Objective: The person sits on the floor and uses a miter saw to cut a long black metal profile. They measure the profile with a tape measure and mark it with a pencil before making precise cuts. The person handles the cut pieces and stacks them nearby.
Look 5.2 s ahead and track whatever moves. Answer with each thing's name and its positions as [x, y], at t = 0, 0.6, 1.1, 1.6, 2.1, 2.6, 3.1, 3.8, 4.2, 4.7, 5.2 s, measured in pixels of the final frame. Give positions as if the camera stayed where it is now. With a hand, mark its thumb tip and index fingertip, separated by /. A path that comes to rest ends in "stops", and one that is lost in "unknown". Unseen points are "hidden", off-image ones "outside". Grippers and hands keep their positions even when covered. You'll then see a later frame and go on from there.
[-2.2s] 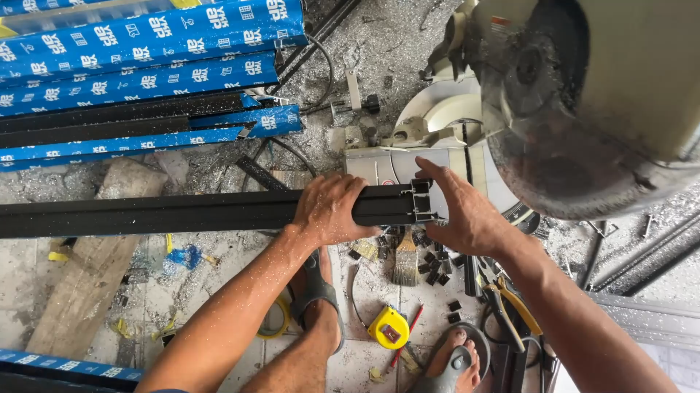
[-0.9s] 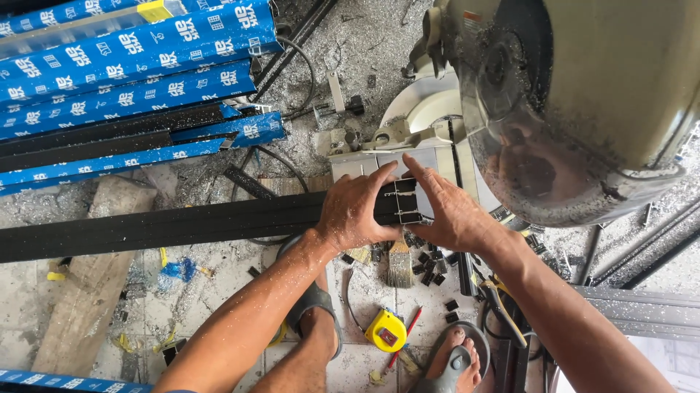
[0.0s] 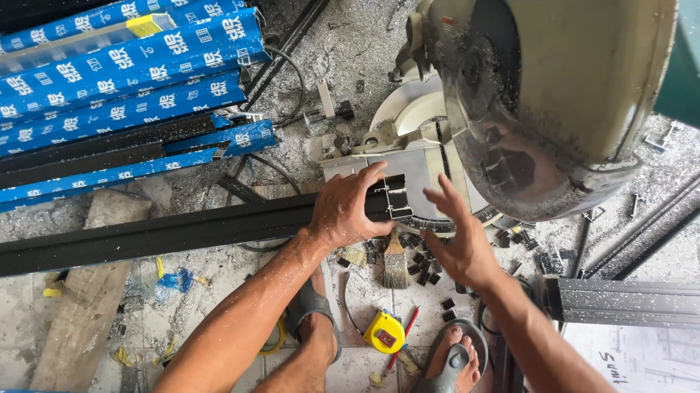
long black metal profile: [197, 228] [212, 226] [211, 226] [195, 237] [188, 243] [209, 218] [206, 213] [201, 217] stops
small black profile offcut: [396, 198] [399, 197] [398, 197] [417, 202] [427, 326] stops
Makita miter saw: [520, 115] [520, 115] [520, 115] [520, 115] [520, 115] [506, 91] [505, 136] [495, 144] stops
left hand: [392, 222]/[385, 160] [394, 220]/[390, 174] [395, 219]/[390, 175] [387, 229]/[389, 177] [280, 246]/[258, 203] [333, 215]/[314, 155] [336, 210]/[318, 159] stops
right hand: [426, 233]/[440, 172] [416, 261]/[437, 206] [415, 258]/[439, 203] [412, 231]/[429, 170] [445, 325]/[480, 283] outside [697, 177]/outside [648, 230]/outside [644, 228]/outside [646, 231]/outside [644, 232]/outside

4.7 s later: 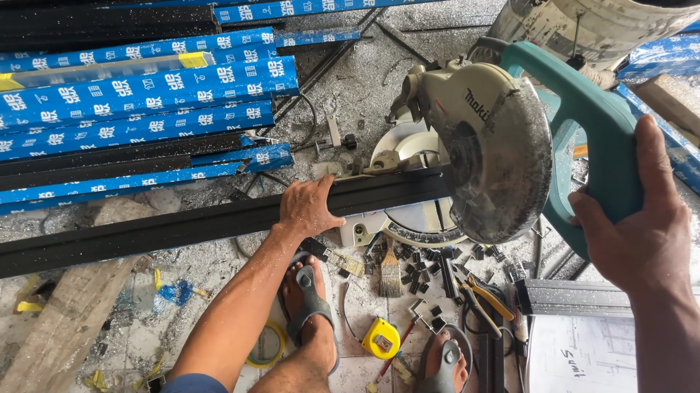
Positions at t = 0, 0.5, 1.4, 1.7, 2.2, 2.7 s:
right hand: [581, 198]/[650, 116] [581, 200]/[647, 122] [576, 208]/[643, 133] [573, 211]/[641, 137] [571, 214]/[639, 144] [569, 216]/[639, 145]

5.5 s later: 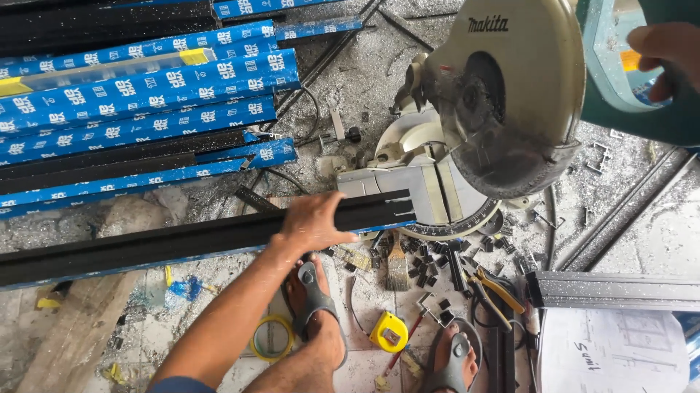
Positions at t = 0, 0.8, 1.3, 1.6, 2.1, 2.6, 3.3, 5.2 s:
long black metal profile: [208, 237] [232, 233] [205, 238] [199, 236] [199, 231] [202, 231] [218, 225] [187, 244]
small black profile offcut: [435, 310] [435, 310] [435, 310] [432, 285] [384, 202] [383, 203] [384, 203] [386, 210]
left hand: [353, 239]/[342, 201] [359, 232]/[362, 193] [372, 234]/[361, 198] [380, 235]/[369, 192] [388, 232]/[374, 175] [391, 227]/[375, 168] [389, 223]/[380, 181] [388, 232]/[380, 191]

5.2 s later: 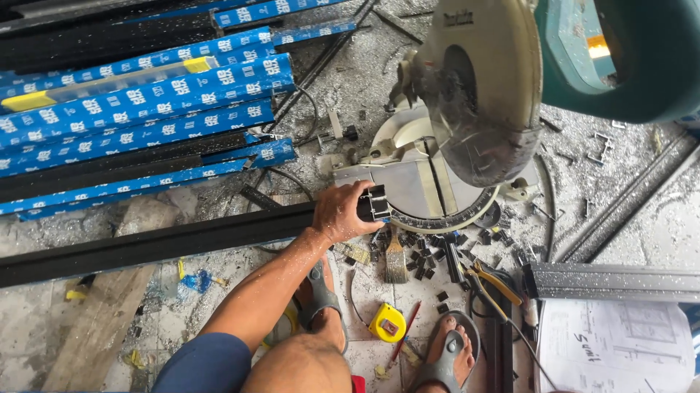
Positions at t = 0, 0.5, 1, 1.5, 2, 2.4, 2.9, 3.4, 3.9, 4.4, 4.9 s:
long black metal profile: [192, 237] [179, 240] stops
teal electric drill: hidden hidden [488, 204] [365, 161] [366, 161] [366, 162] [365, 162] [362, 161] [361, 173] [365, 172] [367, 172]

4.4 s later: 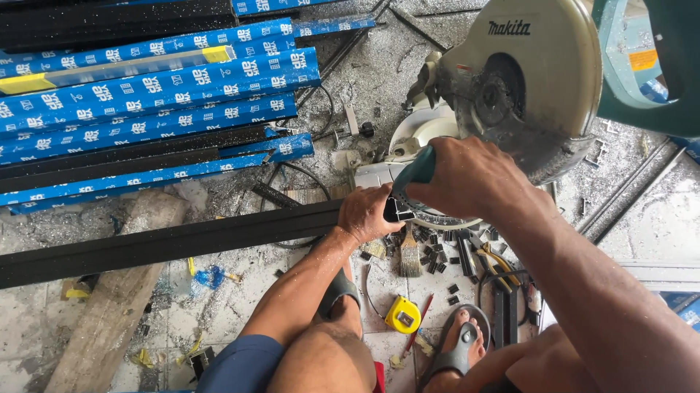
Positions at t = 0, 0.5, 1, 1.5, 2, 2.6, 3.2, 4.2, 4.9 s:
teal electric drill: [420, 171] [422, 171] [422, 170] [418, 172] [445, 175] [433, 185] [428, 184] [416, 181] [416, 180]
right hand: [404, 199]/[431, 166] [404, 199]/[432, 165] [400, 200]/[428, 164] [396, 205]/[420, 171] [432, 201]/[453, 188] [422, 211]/[445, 196] [418, 207]/[440, 195] [396, 214]/[426, 172] [398, 210]/[424, 162]

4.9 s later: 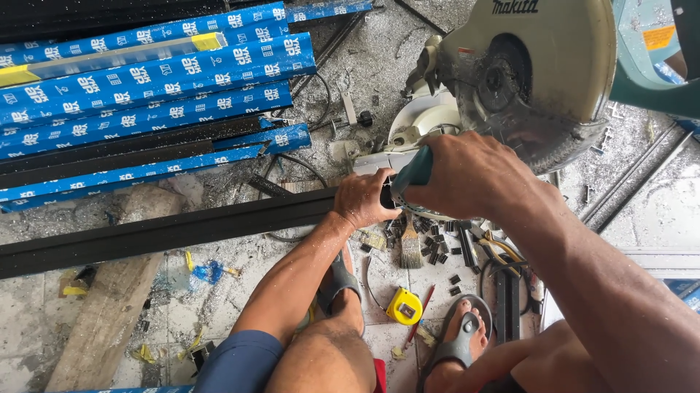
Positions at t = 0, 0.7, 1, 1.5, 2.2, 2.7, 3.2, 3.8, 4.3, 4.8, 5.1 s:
long black metal profile: [197, 226] [197, 224] [198, 224] [198, 223] [198, 224] [199, 223] [205, 221] [216, 224] [216, 224] [211, 221] [207, 221]
teal electric drill: [417, 170] [417, 171] [417, 171] [417, 171] [416, 173] [416, 177] [428, 176] [473, 215] [451, 226] [452, 215] [426, 234]
left hand: [398, 209]/[392, 173] [398, 210]/[392, 174] [398, 210]/[392, 174] [398, 210]/[392, 174] [399, 210]/[392, 174] [399, 210]/[392, 173] [400, 210]/[393, 173] [398, 247]/[385, 212] [375, 224]/[361, 209] [354, 218]/[318, 192] [354, 216]/[319, 190]
right hand: [398, 203]/[425, 152] [401, 200]/[426, 149] [399, 202]/[426, 149] [400, 205]/[426, 155] [401, 209]/[427, 162] [400, 213]/[423, 174] [425, 207]/[440, 184] [473, 243]/[484, 198] [457, 254]/[460, 205] [457, 237]/[463, 203] [436, 267]/[430, 214]

